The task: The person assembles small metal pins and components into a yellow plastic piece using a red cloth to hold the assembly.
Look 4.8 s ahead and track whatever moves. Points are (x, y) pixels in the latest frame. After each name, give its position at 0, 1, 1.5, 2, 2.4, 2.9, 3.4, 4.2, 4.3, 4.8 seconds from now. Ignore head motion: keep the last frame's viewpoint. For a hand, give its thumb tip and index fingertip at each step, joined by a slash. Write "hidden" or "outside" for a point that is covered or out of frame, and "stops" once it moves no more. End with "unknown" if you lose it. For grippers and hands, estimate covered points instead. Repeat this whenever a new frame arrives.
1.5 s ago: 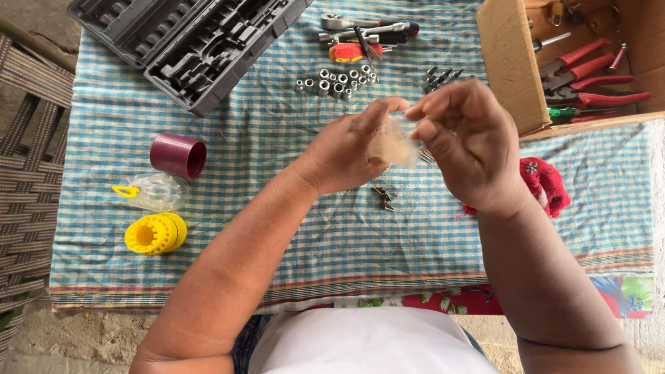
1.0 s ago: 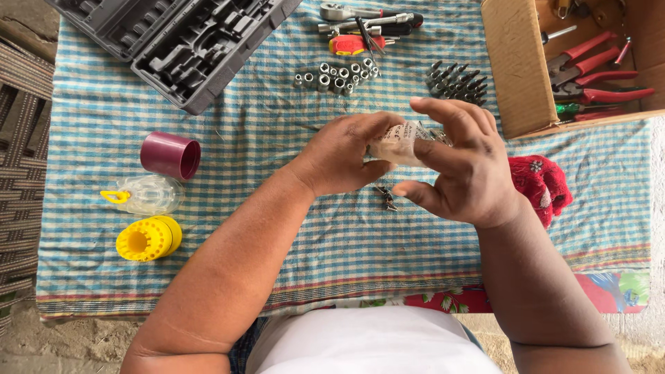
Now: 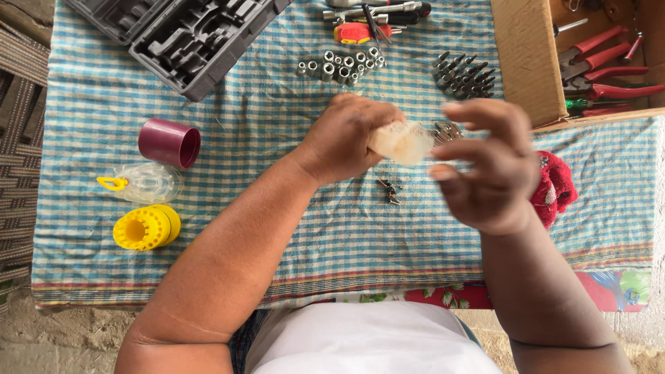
small translucent printed plastic bag: (401, 142) (401, 128) (400, 129) (402, 140) stops
right hand: (429, 166)/(441, 152) (404, 201)/(402, 185) (406, 200)/(404, 189) (432, 144)/(454, 131) (395, 191)/(394, 186) (383, 202)/(384, 187) (438, 166)/(445, 161) (394, 200)/(397, 191) (396, 196)/(400, 189) (421, 154)/(441, 134)

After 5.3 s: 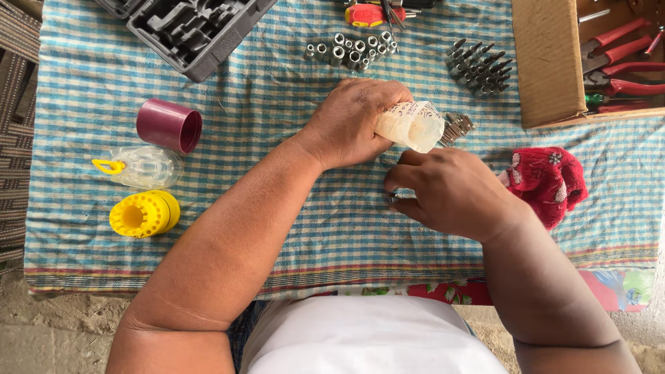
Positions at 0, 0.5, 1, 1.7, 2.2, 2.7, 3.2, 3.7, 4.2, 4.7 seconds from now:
left hand: (402, 132)/(411, 102) (395, 136)/(407, 111) (404, 137)/(405, 116) (410, 140)/(407, 116) (408, 145)/(408, 117) (394, 141)/(407, 113) (406, 139)/(407, 114) (396, 139)/(409, 109) (407, 134)/(409, 108) (403, 136)/(413, 108)
right hand: (390, 208)/(393, 192) (436, 178)/(472, 168) (412, 198)/(414, 185) (413, 187)/(417, 181) (406, 186)/(413, 185) (460, 132)/(484, 125) (398, 188)/(402, 184) (440, 155)/(464, 135) (401, 205)/(397, 200) (428, 199)/(431, 191)

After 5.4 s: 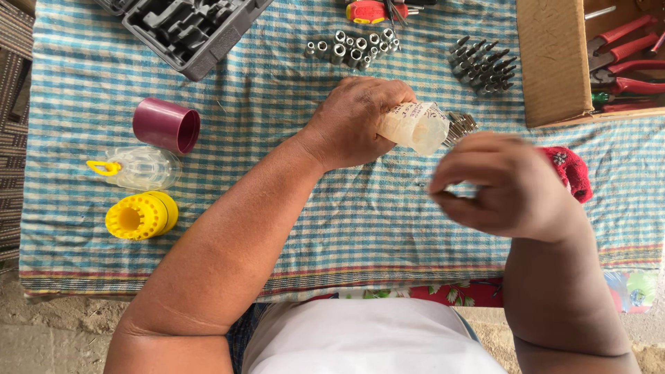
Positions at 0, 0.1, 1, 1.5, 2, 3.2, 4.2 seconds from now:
small translucent printed plastic bag: (415, 127) (414, 128) (412, 124) (410, 128) (420, 114) (408, 127) (433, 101)
small metal screw: (430, 193) (466, 174) hidden hidden hidden hidden hidden
left hand: (402, 134)/(414, 105) (399, 134)/(414, 103) (410, 137)/(411, 103) (403, 138)/(412, 106) (408, 128)/(412, 90) (399, 112)/(412, 110) (414, 127)/(423, 87)
right hand: (438, 200)/(440, 190) (469, 177)/(477, 172) (422, 182)/(430, 184) (454, 134)/(474, 131) (416, 118)/(422, 110) (433, 116)/(420, 116) (424, 114)/(431, 84)

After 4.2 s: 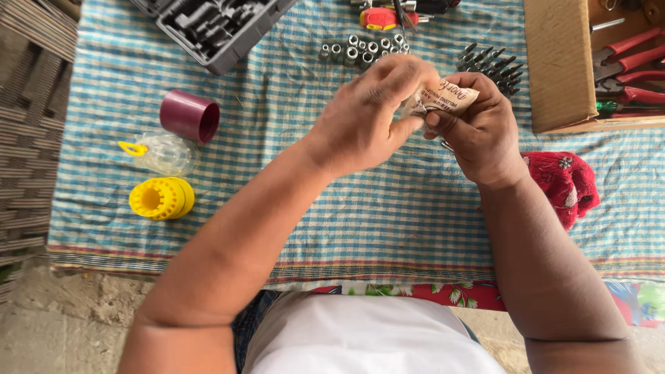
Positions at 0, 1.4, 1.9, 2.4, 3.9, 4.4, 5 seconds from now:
small translucent printed plastic bag: (442, 99) (417, 111) (409, 119) (401, 119) hidden hidden hidden
maroon plastic cup: (189, 116) (403, 117) (405, 117) (402, 118) (591, 17) hidden hidden
black-handled screwdriver: (602, 25) (602, 25) (602, 25) (602, 25) (602, 25) (602, 25) (598, 9)
left hand: (423, 122)/(431, 84) (414, 139)/(407, 86) (413, 141)/(419, 94) (412, 137)/(415, 87) (405, 138)/(405, 76) (406, 135)/(408, 77) (405, 139)/(407, 82)
right hand: (433, 112)/(440, 84) (427, 122)/(433, 101) (418, 120)/(421, 104) (416, 119)/(399, 99) (563, 47)/(573, 52) unknown

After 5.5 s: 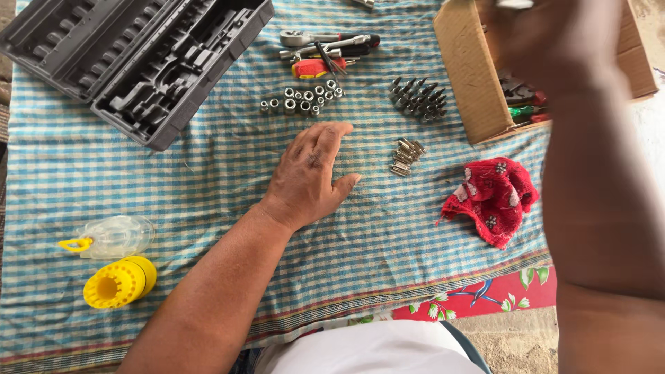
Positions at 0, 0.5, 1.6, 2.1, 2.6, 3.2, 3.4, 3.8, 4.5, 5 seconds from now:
yellow plastic bit holder: (120, 283) (120, 283) (120, 283) (120, 283) (189, 287) (338, 165) (335, 163) (336, 166) (355, 152) (360, 156)
red patterned cloth: (492, 198) (492, 198) (492, 198) (492, 198) (492, 198) (513, 203) (500, 235) (503, 215) (386, 210) (380, 183)
black-handled screwdriver: (511, 4) (382, 61) (379, 71) stops
left hand: (357, 179)/(348, 128) (357, 179)/(348, 127) (374, 192)/(379, 156) (175, 328)/(54, 357) (213, 298)/(161, 278) (334, 182)/(338, 153) (337, 183)/(335, 149) (344, 190)/(335, 149) (356, 172)/(349, 134) (357, 163)/(362, 134)
right hand: (501, 15)/(500, 11) (426, 34)/(421, 20) (428, 178)/(438, 174) (398, 178)/(410, 166) (420, 166)/(427, 157) (463, 228)/(476, 214) (503, 231)/(499, 227) (487, 244)/(495, 216) (395, 166)/(403, 161) (385, 168)/(404, 148)

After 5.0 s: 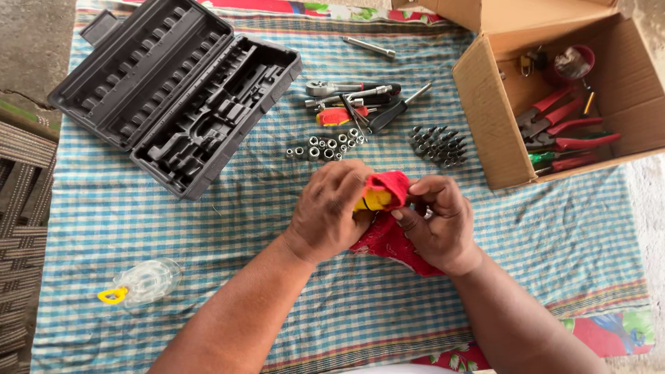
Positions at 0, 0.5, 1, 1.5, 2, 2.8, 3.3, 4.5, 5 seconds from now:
red patterned cloth: (393, 229) (397, 234) (391, 237) (397, 236) (397, 241) (396, 241) (431, 205) (387, 238) (385, 254)
left hand: (369, 205)/(374, 180) (372, 210)/(376, 186) (374, 220)/(372, 189) (385, 222)/(372, 183) (381, 221)/(372, 189) (380, 228)/(378, 187) (375, 216)/(373, 170) (362, 198)/(373, 186) (388, 220)/(397, 207)
right hand: (397, 209)/(415, 190) (394, 204)/(416, 182) (384, 214)/(404, 192) (393, 205)/(406, 189) (392, 213)/(403, 195) (390, 214)/(404, 194) (448, 186)/(462, 166) (379, 278)/(384, 216) (367, 282)/(378, 233)

